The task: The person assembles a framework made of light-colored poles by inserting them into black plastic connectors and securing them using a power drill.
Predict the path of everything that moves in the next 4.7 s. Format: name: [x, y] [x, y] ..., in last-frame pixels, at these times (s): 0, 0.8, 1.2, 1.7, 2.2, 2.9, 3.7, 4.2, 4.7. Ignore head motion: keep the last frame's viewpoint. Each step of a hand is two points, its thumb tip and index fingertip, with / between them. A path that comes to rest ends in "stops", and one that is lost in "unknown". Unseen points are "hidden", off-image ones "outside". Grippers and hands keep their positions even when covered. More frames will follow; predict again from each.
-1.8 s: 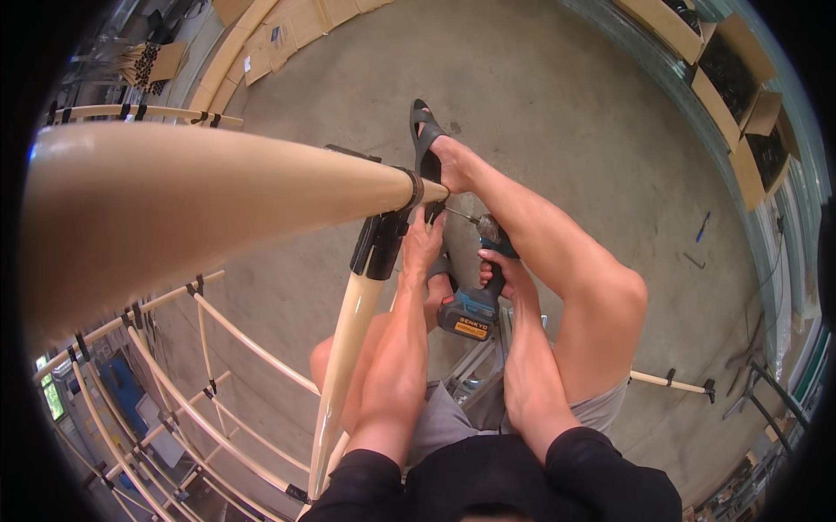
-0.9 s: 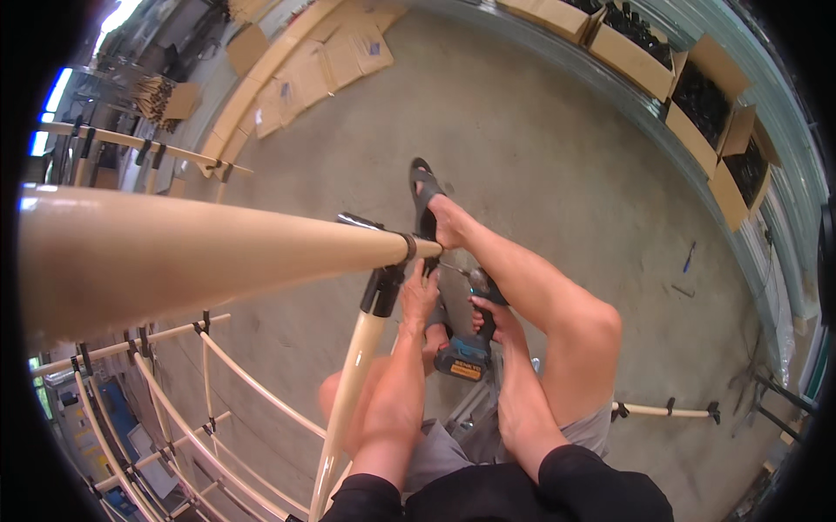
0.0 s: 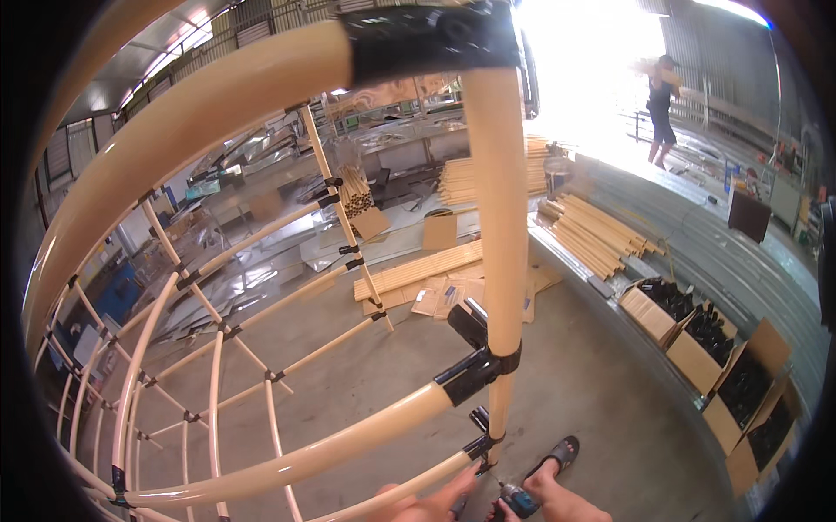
teal and black cordless drill: [517, 500] [517, 502] [537, 503] [612, 479] [613, 452] [643, 447] [640, 449] [633, 454] [631, 453]
left hand: [484, 473]/[482, 456] [489, 469]/[483, 455] [495, 471]/[487, 458] [482, 514]/[491, 491] [431, 383]/[456, 346] [447, 396]/[468, 357] stops
right hand: [501, 489]/[495, 491] [503, 479]/[501, 480] [517, 471]/[519, 471] [564, 482]/[577, 467] [551, 465]/[570, 445] [581, 454]/[593, 442] [577, 461]/[589, 446] stops

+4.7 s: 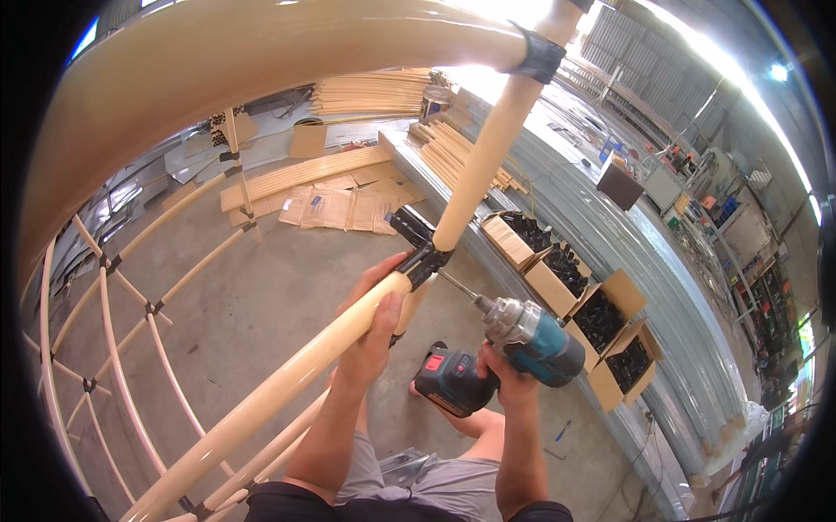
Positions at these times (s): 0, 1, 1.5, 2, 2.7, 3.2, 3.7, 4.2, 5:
teal and black cordless drill: [528, 342] [527, 356] [503, 373] [443, 399] [438, 389] stops
left hand: [396, 292]/[400, 257] [419, 294]/[407, 253] [406, 296]/[388, 251] [379, 341]/[384, 338] [372, 342]/[375, 333] stops
right hand: [485, 349]/[490, 336] [476, 358]/[490, 345] [461, 377]/[470, 364] [417, 406]/[423, 403] [412, 391]/[413, 390] [411, 397]/[412, 395] [413, 395]/[413, 395] [414, 395]/[415, 394] [415, 395]/[415, 389]

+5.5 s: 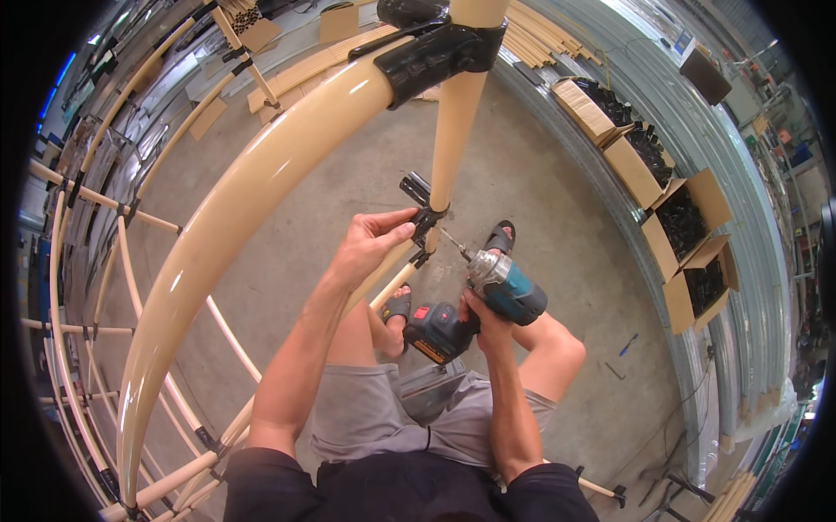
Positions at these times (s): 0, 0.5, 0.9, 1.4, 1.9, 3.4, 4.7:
teal and black cordless drill: [502, 288] [503, 290] [503, 292] [494, 301] [465, 305] [444, 309] [451, 308]
left hand: [413, 226]/[419, 210] [412, 225]/[419, 212] [411, 223]/[418, 210] [410, 232]/[409, 207] [399, 323]/[396, 299] [396, 260]/[403, 242] [402, 260]/[401, 246]
right hand: [465, 294]/[468, 285] [465, 295]/[468, 286] [468, 296]/[470, 285] [475, 297]/[475, 301] [449, 298]/[445, 301] [439, 303]/[428, 302] [443, 300]/[438, 303]

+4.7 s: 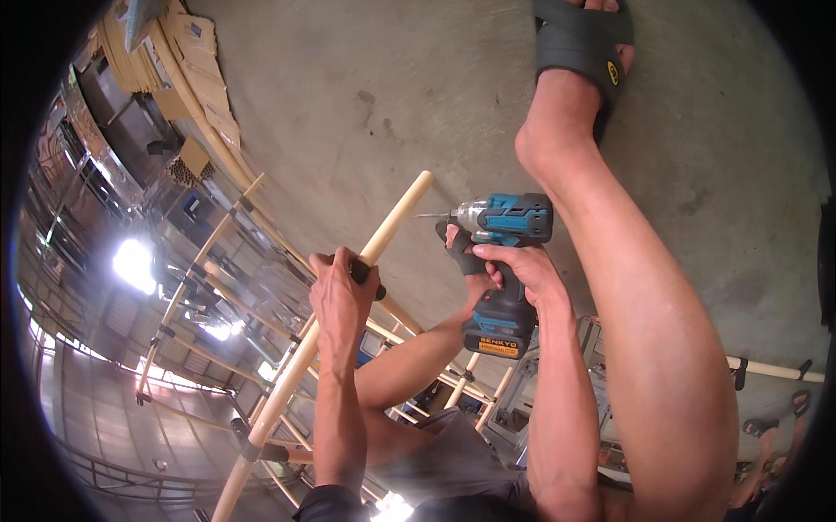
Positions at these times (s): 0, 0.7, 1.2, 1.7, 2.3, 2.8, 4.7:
teal and black cordless drill: [507, 230] [504, 224] [502, 237] [491, 260] [482, 262] [487, 260] [495, 233]
left hand: [372, 271]/[353, 262] [393, 223]/[388, 221] [399, 213]/[388, 213] [397, 207]/[387, 217] [385, 211]/[373, 219] [394, 207]/[382, 226] [395, 204]/[397, 201]
right hand: [473, 247]/[478, 245] [475, 248]/[482, 243] [472, 261]/[480, 252] [461, 275]/[459, 265] [452, 280]/[453, 269] [455, 277]/[455, 267] [468, 258]/[481, 258]

